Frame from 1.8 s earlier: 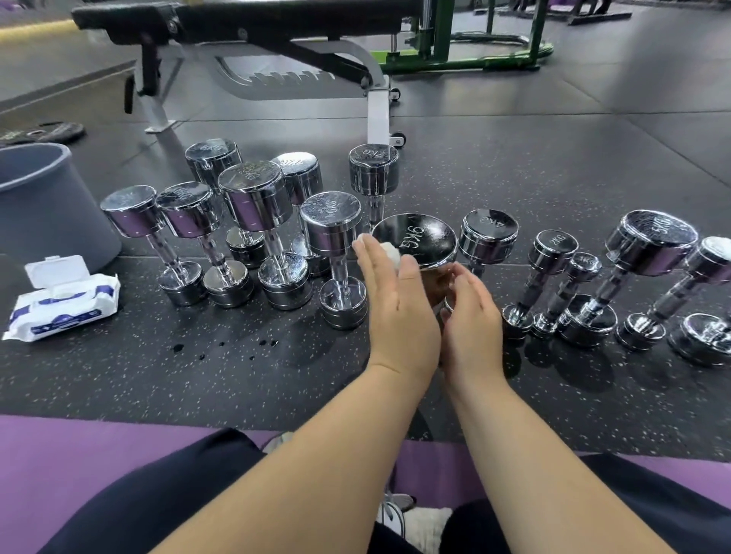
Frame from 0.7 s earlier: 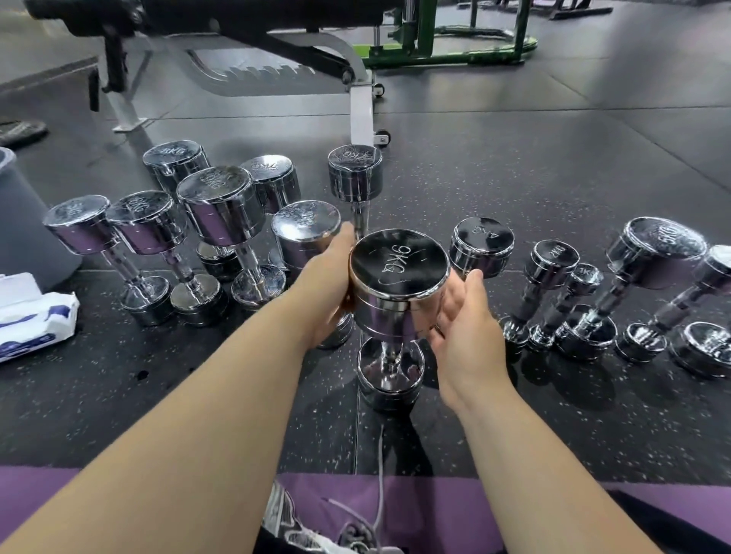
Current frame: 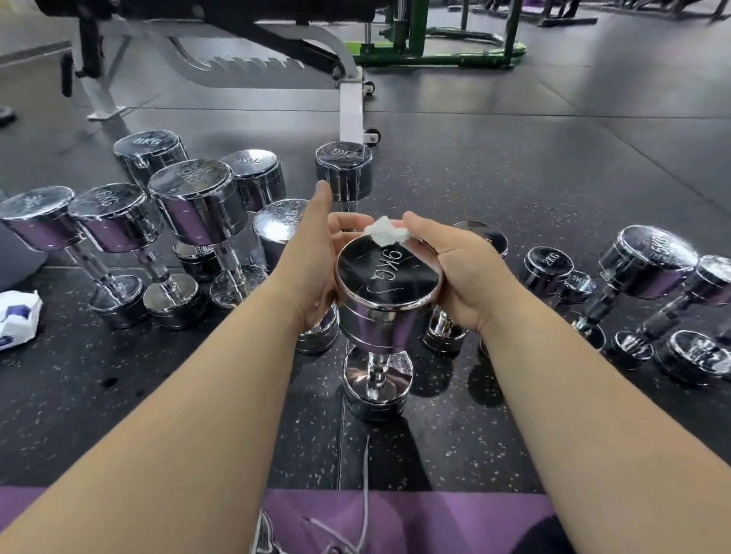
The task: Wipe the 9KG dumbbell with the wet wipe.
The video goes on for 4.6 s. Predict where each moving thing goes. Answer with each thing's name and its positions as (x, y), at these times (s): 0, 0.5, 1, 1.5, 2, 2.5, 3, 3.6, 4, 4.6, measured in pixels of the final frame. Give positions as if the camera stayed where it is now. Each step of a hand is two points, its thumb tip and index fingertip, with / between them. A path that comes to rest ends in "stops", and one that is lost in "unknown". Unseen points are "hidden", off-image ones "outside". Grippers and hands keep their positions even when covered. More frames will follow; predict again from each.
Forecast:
chrome 9KG dumbbell: (384, 327) (385, 327) (383, 330) (367, 337) (375, 333) (377, 338) (386, 334) (394, 282) (398, 273) (398, 273)
chrome 6KG dumbbell: (283, 251) (283, 251) (283, 251) (283, 251) (283, 251) (283, 251) (283, 251) (283, 251) (283, 251) (280, 266)
white wet wipe: (386, 232) (406, 239) (428, 247) (373, 245) (400, 222) (424, 259) (425, 340) (427, 287) (303, 330) (301, 290)
left hand: (326, 184)/(375, 230) (326, 208)/(377, 249) (324, 215)/(370, 249) (322, 232)/(358, 248) (318, 233)/(360, 249) (333, 242)/(363, 260) (364, 241)/(380, 280) (370, 204)/(393, 238) (261, 236)/(275, 262) (278, 209)/(286, 244)
right hand: (405, 221)/(385, 237) (443, 260)/(398, 279) (462, 243)/(405, 246) (364, 271)/(343, 262) (371, 246)/(368, 250) (427, 263)/(402, 268) (422, 267)/(396, 302) (438, 216)/(394, 253) (304, 304)/(295, 319) (288, 230)/(274, 263)

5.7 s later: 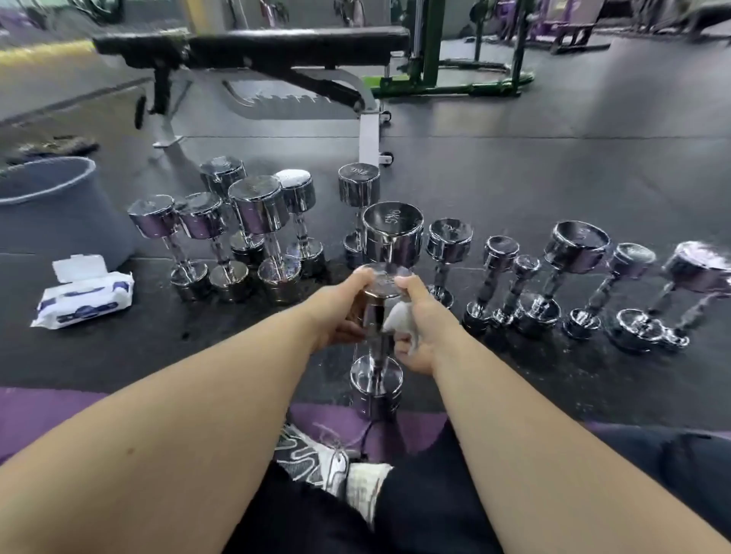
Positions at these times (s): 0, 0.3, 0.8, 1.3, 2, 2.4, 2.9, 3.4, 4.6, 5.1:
chrome 6KG dumbbell: (379, 334) (407, 315) (401, 318) (397, 326) (398, 323) (394, 319) (400, 314) (399, 315) (405, 310) (414, 312)
white wet wipe: (401, 322) (445, 319) (425, 263) (379, 276) (375, 265) (376, 276) (413, 269) (423, 262) (393, 261) (414, 267)
left hand: (373, 268)/(375, 307) (401, 268)/(406, 295) (368, 267)/(396, 306) (357, 266)/(387, 293) (357, 264)/(380, 284) (364, 267)/(381, 284) (369, 270)/(384, 285) (365, 266)/(384, 279) (393, 260)/(388, 272) (409, 273)/(408, 257)
right hand: (383, 281)/(378, 306) (419, 281)/(431, 302) (429, 275)/(423, 259) (393, 284)/(390, 273) (379, 280)/(368, 260) (388, 288)/(375, 262) (422, 278)/(411, 258) (429, 263)/(418, 256) (438, 281)/(423, 264) (436, 276)/(421, 258)

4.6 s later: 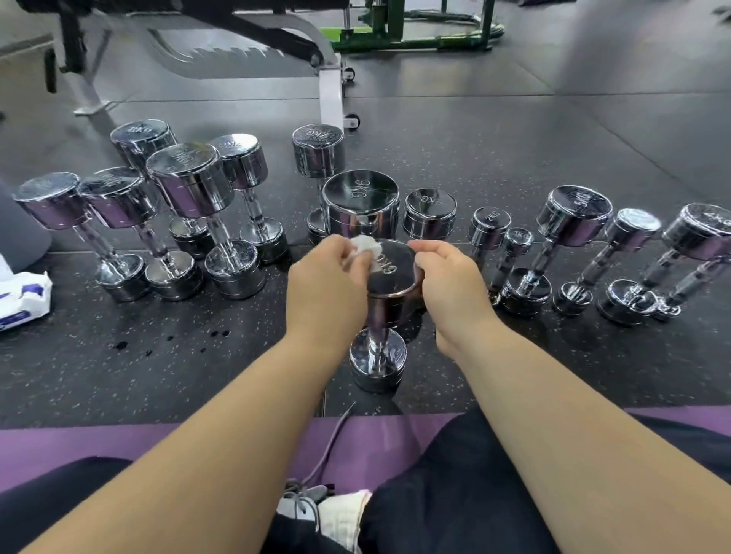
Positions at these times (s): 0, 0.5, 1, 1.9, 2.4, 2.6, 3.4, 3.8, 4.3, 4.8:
white wet wipe: (364, 248) (391, 254) (409, 267) (401, 246) (420, 270) (447, 278) (417, 256) (406, 279) (347, 251) (395, 249)
left hand: (364, 246)/(359, 262) (385, 263)/(382, 241) (391, 273)/(394, 276) (396, 248)/(390, 233) (417, 288)/(413, 282) (429, 302)/(442, 284) (411, 264)/(406, 230) (388, 290)/(393, 283) (365, 262)/(359, 293) (394, 256)/(396, 233)
right hand: (421, 269)/(401, 249) (418, 263)/(399, 241) (433, 244)/(420, 242) (434, 249)/(417, 244) (433, 250)/(419, 248) (450, 256)/(436, 249) (441, 254)/(426, 247) (443, 256)/(429, 251) (432, 256)/(420, 251) (424, 262)/(409, 262)

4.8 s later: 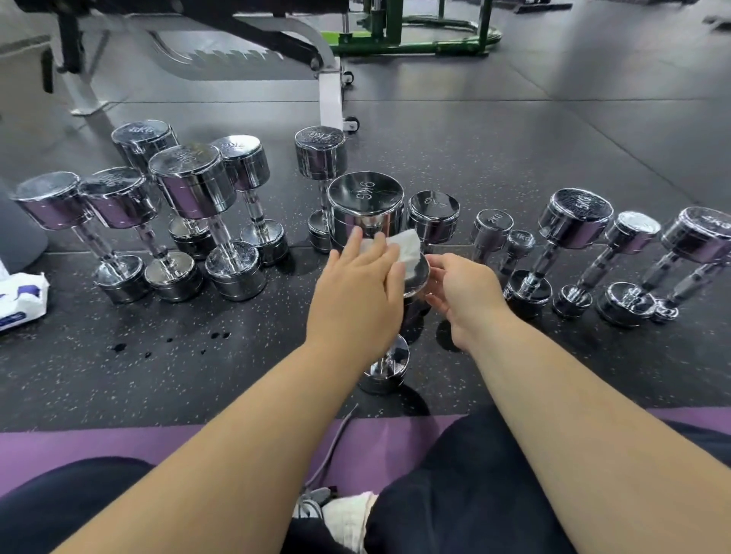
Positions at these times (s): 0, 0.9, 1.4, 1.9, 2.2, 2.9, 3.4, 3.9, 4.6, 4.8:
white wet wipe: (401, 250) (348, 287) (363, 240) (424, 253) (412, 263) (426, 303) (430, 285) (409, 325) (419, 313) (398, 322)
left hand: (400, 258)/(401, 234) (340, 270)/(366, 293) (335, 230)/(378, 251) (339, 233)/(377, 252) (358, 251)/(378, 260) (357, 250)/(378, 254) (357, 253)/(378, 260) (356, 252)/(372, 264) stops
right hand: (429, 264)/(413, 264) (428, 268)/(414, 266) (439, 210)/(391, 246) (441, 210)/(397, 250) (442, 241)/(399, 254) (423, 273)/(388, 289) (437, 281)/(423, 265) (401, 329)/(401, 317) (414, 325)/(414, 309) (391, 320)/(394, 315)

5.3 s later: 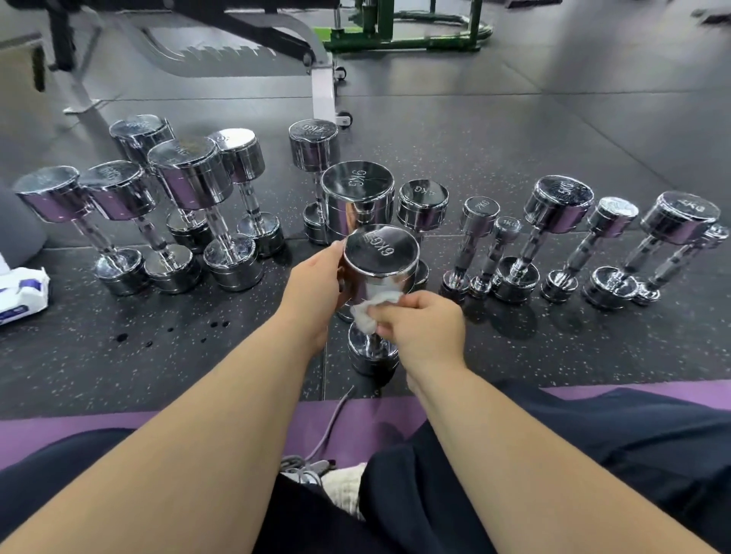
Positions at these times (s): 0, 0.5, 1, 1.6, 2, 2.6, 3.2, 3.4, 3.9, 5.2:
white wet wipe: (375, 307) (367, 297) (392, 295) (354, 277) (388, 293) (332, 271) (342, 241) (353, 240) hidden (347, 278)
left hand: (347, 242)/(371, 251) (358, 279)/(378, 295) (376, 307)/(370, 299) (363, 297)/(363, 294) (386, 295)/(374, 308) (339, 283)/(345, 281) (346, 243)/(361, 249) (349, 234)/(367, 260) (357, 251)/(364, 248) (359, 296)/(386, 286)
right hand: (367, 309)/(380, 307) (365, 303)/(383, 302) (420, 274)/(420, 277) (439, 260)/(432, 267) (441, 254)/(427, 261) (436, 249)/(414, 253) (439, 242)/(418, 251) (436, 234)/(404, 240) (441, 227)/(407, 235) (390, 240)/(390, 249)

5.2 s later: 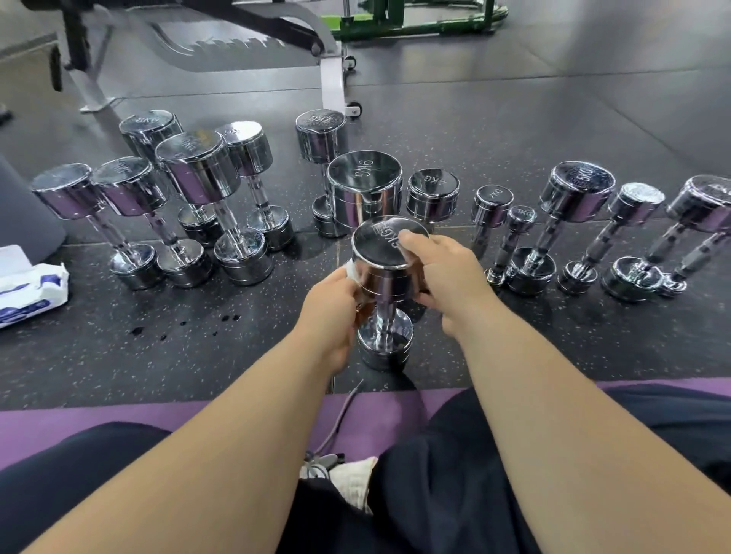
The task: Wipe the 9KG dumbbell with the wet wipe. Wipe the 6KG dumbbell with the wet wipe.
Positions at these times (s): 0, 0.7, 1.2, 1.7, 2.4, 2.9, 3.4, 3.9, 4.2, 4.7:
chrome 6KG dumbbell: (387, 296) (470, 301) (403, 323) (369, 316) (372, 320) (373, 320) (376, 328) (377, 336) (385, 338) (385, 339)
white wet wipe: (353, 272) (488, 290) (426, 314) (406, 306) hidden hidden hidden hidden hidden (395, 350)
left hand: (366, 289)/(393, 279) (468, 299)/(469, 303) (408, 323)/(406, 314) (397, 315)/(403, 298) (401, 321)/(404, 299) (395, 322)/(402, 313) (408, 322)/(403, 326) (411, 321)/(401, 332) (399, 314)/(381, 334) (399, 311)/(401, 334)
right hand: (397, 232)/(398, 242) (546, 250)/(521, 281) (483, 315)/(461, 329) (431, 294)/(408, 286) (427, 299)/(413, 287) (429, 308)/(417, 296) (433, 330)/(420, 302) (441, 359)/(420, 314) (437, 358)/(422, 316) (438, 355)/(410, 298)

